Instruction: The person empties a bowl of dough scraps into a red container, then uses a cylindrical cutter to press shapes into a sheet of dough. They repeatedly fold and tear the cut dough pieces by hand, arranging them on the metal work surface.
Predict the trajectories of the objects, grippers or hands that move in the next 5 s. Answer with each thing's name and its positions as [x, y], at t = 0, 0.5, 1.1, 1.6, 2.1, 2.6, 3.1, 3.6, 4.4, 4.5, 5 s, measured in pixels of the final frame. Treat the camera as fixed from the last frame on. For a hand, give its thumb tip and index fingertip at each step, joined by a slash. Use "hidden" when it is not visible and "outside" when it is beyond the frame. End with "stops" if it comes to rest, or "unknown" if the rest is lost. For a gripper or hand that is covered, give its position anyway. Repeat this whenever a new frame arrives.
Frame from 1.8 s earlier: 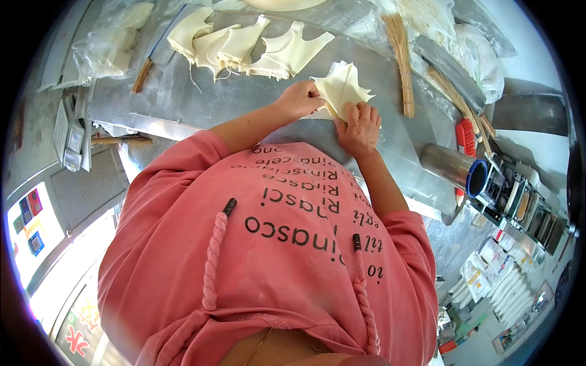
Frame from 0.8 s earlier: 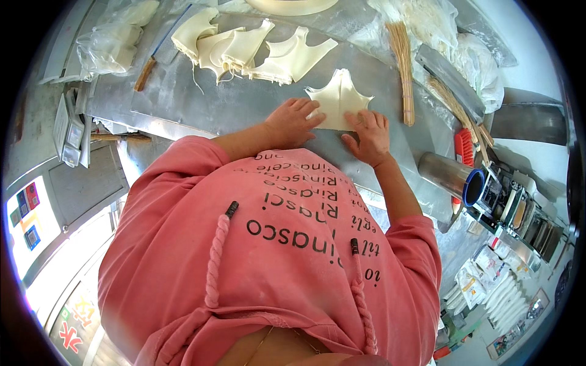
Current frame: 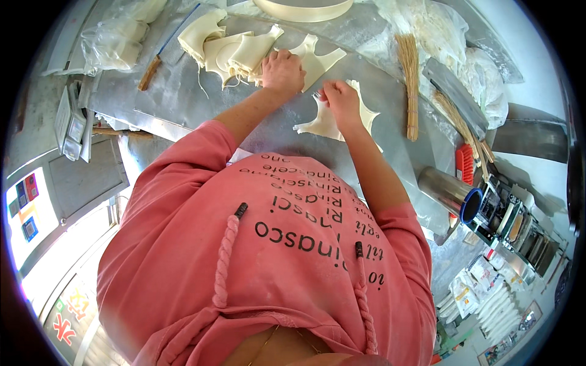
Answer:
scalloped dough scrap: [316, 64] [326, 58] [325, 89] [345, 118] [344, 117] [327, 124] [327, 124] [327, 124] hidden hidden hidden
scalloped dough scrap: hidden hidden [289, 63] [289, 63] [289, 63] [294, 57] [297, 53] [298, 66] [346, 118] stops
left hand: [297, 73]/[292, 66] [314, 67]/[312, 64] [328, 83]/[323, 87] [320, 104]/[317, 104] [311, 96]/[307, 87] [283, 63]/[278, 61] [294, 64]/[291, 63] [301, 62]/[300, 64] [325, 111]/[323, 113] [321, 114]/[318, 115] [320, 136]/[329, 125]
right hand: [325, 87]/[324, 84] [321, 67]/[315, 71] [337, 79]/[333, 83] [374, 120]/[371, 125] [375, 118]/[377, 119] [300, 65]/[298, 68] [300, 61]/[297, 65] [307, 63]/[305, 67] [373, 124]/[370, 129] [371, 126]/[369, 130] [368, 134]/[374, 117]

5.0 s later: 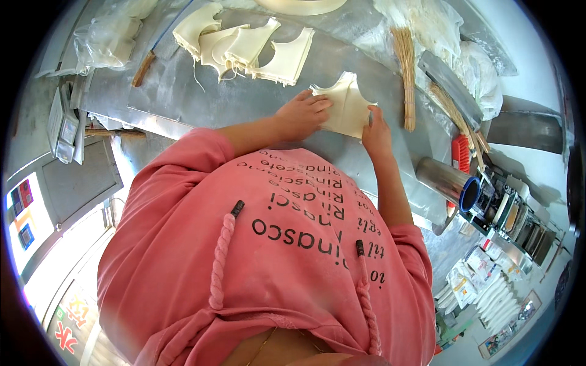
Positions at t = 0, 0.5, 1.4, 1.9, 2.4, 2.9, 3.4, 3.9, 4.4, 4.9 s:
scalloped dough scrap: [345, 108] [327, 108] [327, 108] hidden hidden hidden hidden hidden hidden hidden
scalloped dough scrap: [287, 59] [287, 59] [307, 40] [344, 106] [319, 111] [319, 111] [319, 111] [319, 111] hidden hidden
scalloped dough scrap: hidden hidden hidden [290, 57] [290, 57] [296, 49] [300, 58] [332, 83] [343, 108] [325, 117]
left hand: [318, 127]/[327, 117] [280, 65]/[272, 60] [291, 44]/[304, 48] [327, 102]/[316, 98] [287, 62]/[276, 58] [292, 61]/[287, 58] [295, 53]/[296, 53] [313, 76]/[311, 85] [317, 96]/[306, 94] [285, 59]/[278, 58]
right hand: [366, 126]/[372, 109] [324, 112]/[340, 84] [324, 37]/[326, 47] [364, 116]/[368, 118] [336, 116]/[347, 92] [305, 56]/[301, 59] [312, 54]/[307, 59] [359, 85]/[353, 91] [372, 114]/[374, 113] [313, 74]/[315, 78]

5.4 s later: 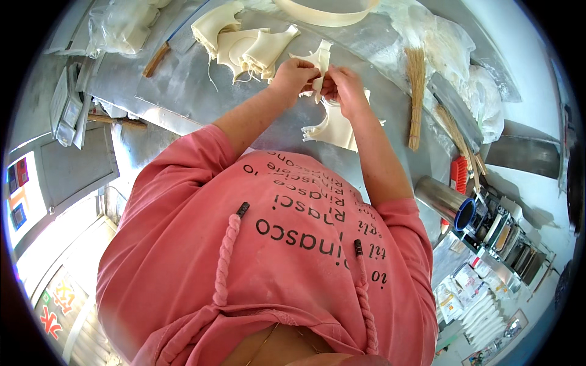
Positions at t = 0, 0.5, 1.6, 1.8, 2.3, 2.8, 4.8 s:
scalloped dough scrap: [318, 70] [321, 106] [358, 130] [342, 132] [342, 132] [342, 132] hidden
scalloped dough scrap: hidden [306, 70] [306, 70] [313, 67] [316, 62] [330, 89] [326, 132]
scalloped dough scrap: hidden hidden hidden hidden hidden [318, 63] [315, 93]
left hand: [317, 68]/[319, 70] [320, 87]/[324, 92] [326, 113]/[319, 110] [305, 72]/[295, 68] [314, 76]/[311, 71] [327, 82]/[320, 84] [311, 83]/[309, 83]
right hand: [327, 70]/[325, 76] [327, 84]/[326, 89] [374, 131]/[379, 133] [365, 127]/[372, 126] [320, 74]/[316, 79] [331, 84]/[327, 85] [323, 88]/[317, 88]

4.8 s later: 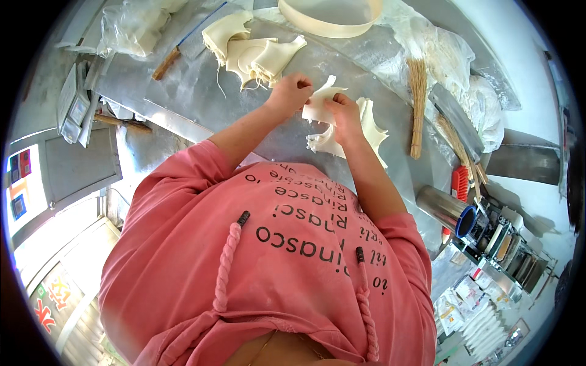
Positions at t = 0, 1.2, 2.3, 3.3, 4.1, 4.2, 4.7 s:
scalloped dough scrap: [320, 102] [344, 126] [363, 136] [330, 132] stops
bundle of folded dough scraps: [275, 59] [275, 59] [275, 59] [283, 59] [307, 77] [305, 80] [310, 81]
left hand: [316, 93]/[313, 93] [337, 115]/[339, 119] [327, 152]/[333, 143] [278, 61]/[271, 52] [299, 83]/[293, 72] [299, 85]/[295, 77] [300, 83]/[298, 75]
right hand: [327, 98]/[321, 98] [358, 121]/[354, 126] [378, 142]/[375, 148] [341, 131]/[352, 111] [315, 75]/[316, 78] [314, 76]/[321, 77] [319, 85]/[315, 89]

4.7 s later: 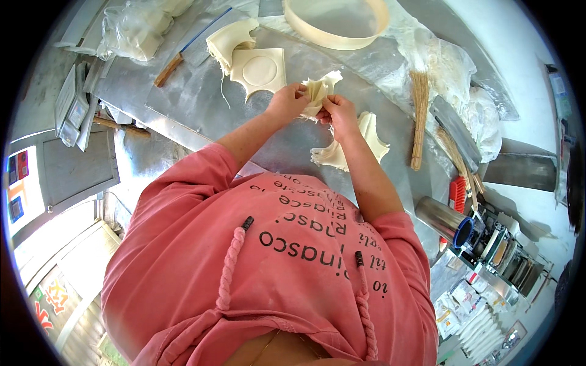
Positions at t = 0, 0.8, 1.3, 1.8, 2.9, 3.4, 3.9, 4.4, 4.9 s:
scalloped dough scrap: hidden hidden hidden [339, 94] [360, 98] stops
scalloped dough scrap: hidden hidden hidden hidden [389, 125] [357, 147] [368, 146] stops
left hand: [305, 96]/[304, 87] [307, 101]/[309, 89] [315, 97]/[314, 85] [314, 90]/[306, 84] [375, 109]/[379, 103] [346, 129]/[338, 120] [310, 88]/[301, 84] [317, 95]/[323, 95] [321, 99]/[319, 106]
right hand: [324, 98]/[321, 102] [329, 101]/[327, 103] [334, 102]/[343, 99] [359, 100]/[358, 102] [413, 121]/[403, 113] [375, 146]/[382, 145] [317, 102]/[317, 103] [324, 99]/[322, 105] [325, 99]/[320, 103]

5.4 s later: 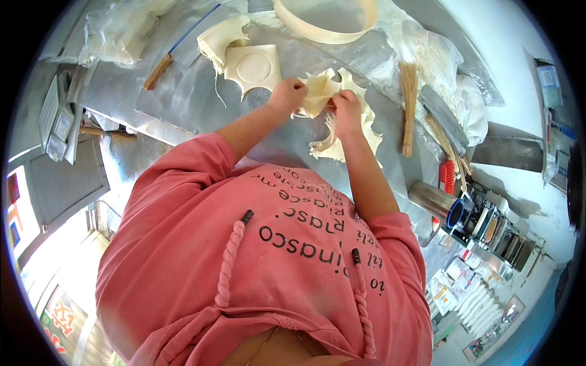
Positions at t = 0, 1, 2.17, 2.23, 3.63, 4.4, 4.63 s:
bundle of folded dough scraps: [308, 102] [308, 102] [328, 105] [325, 106] [340, 113] [349, 149] [352, 143]
scalloped dough scrap: [319, 91] [370, 160] [359, 160] [359, 160] [359, 160] hidden hidden
left hand: [309, 90]/[304, 92] [346, 124]/[338, 117] [333, 106]/[329, 98] [318, 95]/[311, 87] [342, 114]/[336, 109] [350, 140]/[346, 138] [352, 143]/[350, 142]
right hand: [334, 94]/[333, 94] [379, 142]/[377, 143] [334, 92]/[328, 92] [333, 91]/[326, 91] [355, 120]/[344, 121] [355, 137]/[349, 142] [358, 139]/[350, 140]

